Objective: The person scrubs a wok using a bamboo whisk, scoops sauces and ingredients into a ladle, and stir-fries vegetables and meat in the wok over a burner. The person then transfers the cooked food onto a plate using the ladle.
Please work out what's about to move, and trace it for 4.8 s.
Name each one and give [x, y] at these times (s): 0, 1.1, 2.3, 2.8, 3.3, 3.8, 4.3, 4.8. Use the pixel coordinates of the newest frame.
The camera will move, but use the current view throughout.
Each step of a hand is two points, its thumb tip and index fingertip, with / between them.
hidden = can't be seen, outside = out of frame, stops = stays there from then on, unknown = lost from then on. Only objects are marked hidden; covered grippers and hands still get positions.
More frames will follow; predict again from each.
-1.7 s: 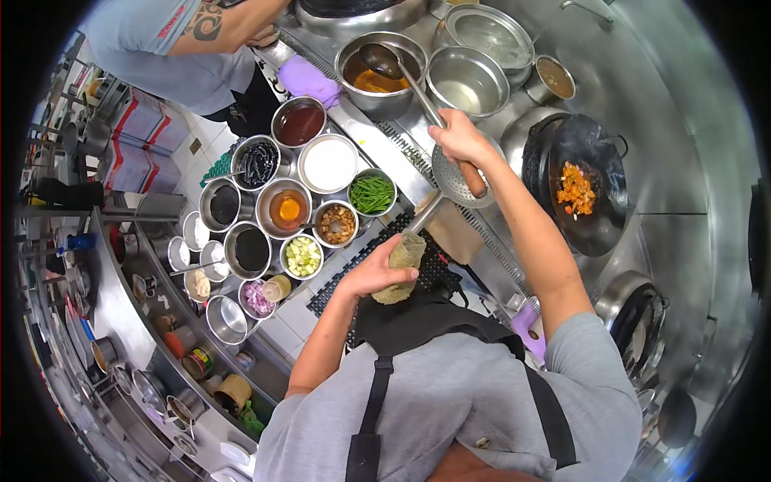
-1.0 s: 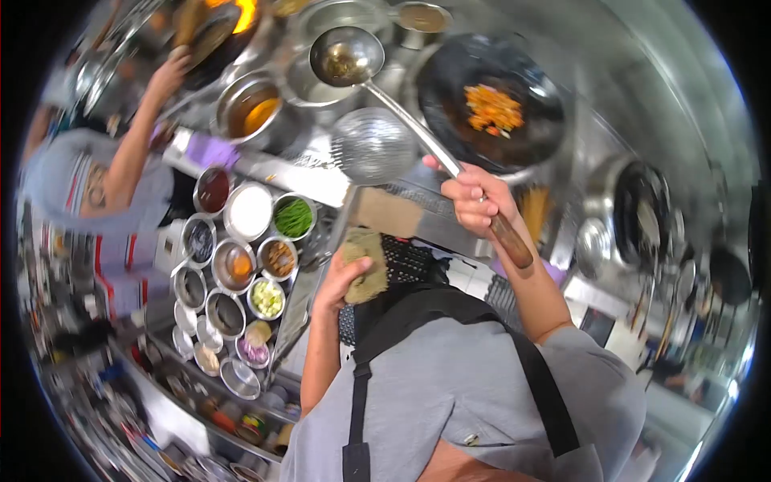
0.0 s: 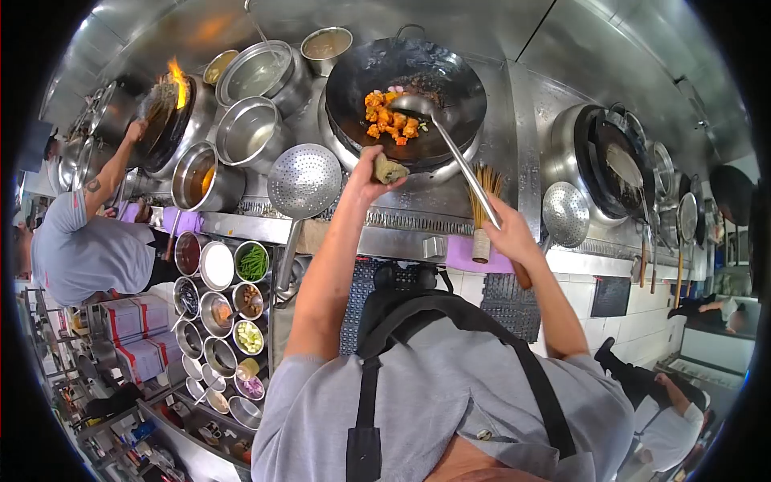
steel ladle with wooden handle: [455, 154] [460, 140] [435, 183] [444, 165] [447, 180] [446, 181] [491, 160] [415, 195]
black wok with loop handles: [406, 102] [407, 106] [402, 116] [404, 127] [403, 118] [409, 115] [405, 87] [399, 135]
olive-green cloth: [388, 170] [377, 169] [386, 189] [386, 226] [397, 186] [391, 193] [374, 200] [363, 228]
orange stir-fried meat and vegetables: [390, 117] [407, 108] [411, 116] [422, 85] [410, 114] [415, 117] [417, 74] [395, 139]
left hand: [384, 151]/[392, 154] [381, 155]/[385, 155] [389, 174]/[392, 173] [387, 205]/[395, 201] [398, 172]/[405, 173] [392, 178]/[397, 176] [379, 191]/[367, 167] [369, 212]/[376, 208]
right hand: [489, 224]/[488, 191] [452, 186]/[453, 180] [468, 246]/[472, 213] [467, 233]/[476, 200] [466, 234]/[473, 201] [474, 245]/[479, 211] [456, 227]/[475, 205] [435, 226]/[419, 218]

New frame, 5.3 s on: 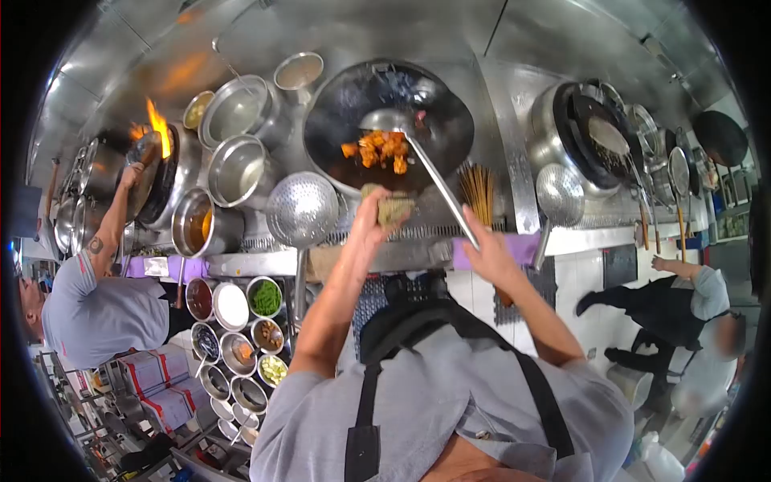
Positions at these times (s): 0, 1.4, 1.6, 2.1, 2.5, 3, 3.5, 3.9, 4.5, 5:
steel ladle with wooden handle: [431, 171] [408, 202] [416, 244] [392, 360] [401, 470] outside outside outside outside outside
black wok with loop handles: [388, 130] [369, 157] [360, 208] [342, 398] outside outside outside outside outside outside
olive-green cloth: [390, 210] [370, 254] [369, 300] [418, 440] [457, 479] outside outside outside outside outside
orange stir-fried meat and vegetables: [379, 149] [372, 158] [368, 201] [327, 360] [377, 478] outside outside outside outside outside
left hand: [388, 191]/[391, 188] [366, 237]/[371, 233] [366, 289]/[369, 280] [410, 439]/[399, 432] outside/[438, 481] outside outside outside outside outside
right hand: [468, 245]/[468, 207] [429, 215]/[416, 220] [455, 266]/[443, 265] [457, 359]/[428, 346] [430, 452]/[423, 450] outside outside outside outside outside

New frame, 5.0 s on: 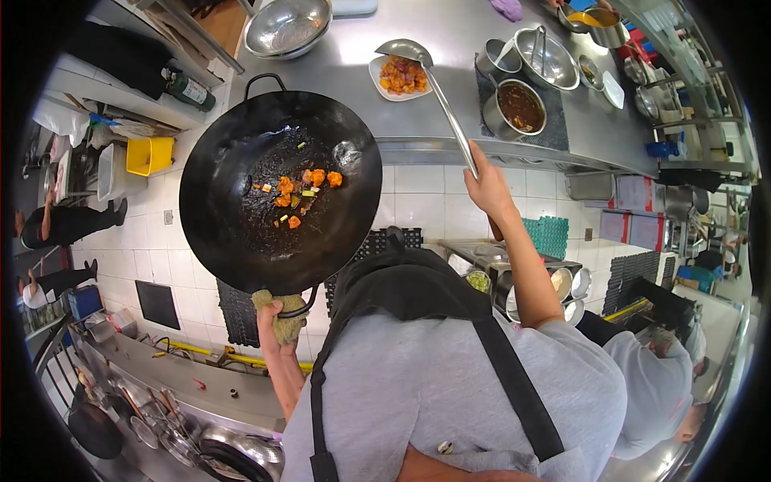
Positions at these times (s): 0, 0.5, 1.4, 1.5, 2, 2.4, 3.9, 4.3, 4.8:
steel ladle with wooden handle: [446, 111] [447, 117] [353, 202] [322, 218] [307, 275] [342, 240] [380, 191] [296, 258] [307, 214]
black wok with loop handles: [281, 193] [284, 205] [257, 195] [253, 196] [252, 218] [263, 200] [259, 201] [246, 203] [252, 209]
olive-green cloth: [283, 316] [292, 327] [272, 306] [267, 305] [255, 316] [259, 314] [264, 309] [259, 304] [257, 314]
left hand: [276, 303]/[277, 290] [283, 313]/[287, 301] [270, 294]/[266, 279] [267, 294]/[261, 280] [249, 302]/[255, 290] [253, 302]/[262, 288] [259, 295]/[263, 281] [255, 292]/[253, 282] [251, 302]/[253, 286]
right hand: [468, 172]/[473, 140] [473, 186]/[477, 153] [388, 269]/[383, 242] [364, 282]/[355, 261] [384, 327]/[368, 311] [422, 305]/[397, 286] [418, 263]/[413, 234] [370, 313]/[356, 297] [358, 274]/[347, 251]

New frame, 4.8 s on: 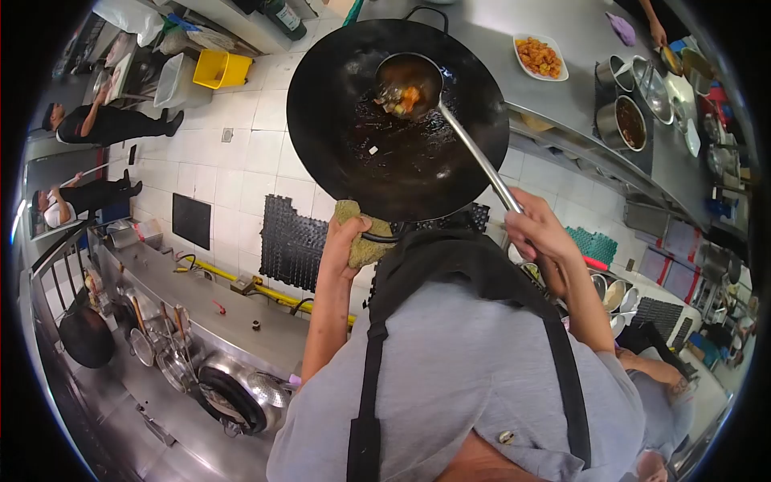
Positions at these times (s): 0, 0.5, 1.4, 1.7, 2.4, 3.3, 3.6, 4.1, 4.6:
steel ladle with wooden handle: [467, 142] [441, 190] [439, 177] [472, 150] [454, 198] [437, 180] [457, 160] [514, 128] [592, 110]
black wok with loop handles: [398, 120] [393, 117] [398, 125] [396, 122] [393, 131] [409, 130] [409, 127] [410, 116] [438, 109]
olive-green cloth: [364, 235] [364, 227] [366, 235] [364, 235] [360, 241] [375, 237] [372, 242] [370, 235] [383, 228]
left hand: [365, 219]/[366, 204] [364, 212]/[364, 197] [365, 221]/[367, 208] [365, 220]/[364, 207] [360, 224]/[358, 210] [378, 224]/[376, 208] [374, 228]/[374, 208] [374, 220]/[372, 202] [387, 211]/[390, 196]
right hand: [508, 215]/[493, 191] [520, 252]/[495, 242] [518, 234]/[490, 224] [504, 218]/[491, 196] [537, 253]/[507, 246] [518, 248]/[491, 234] [511, 239]/[491, 218] [581, 237]/[551, 211] [585, 165]/[589, 142]

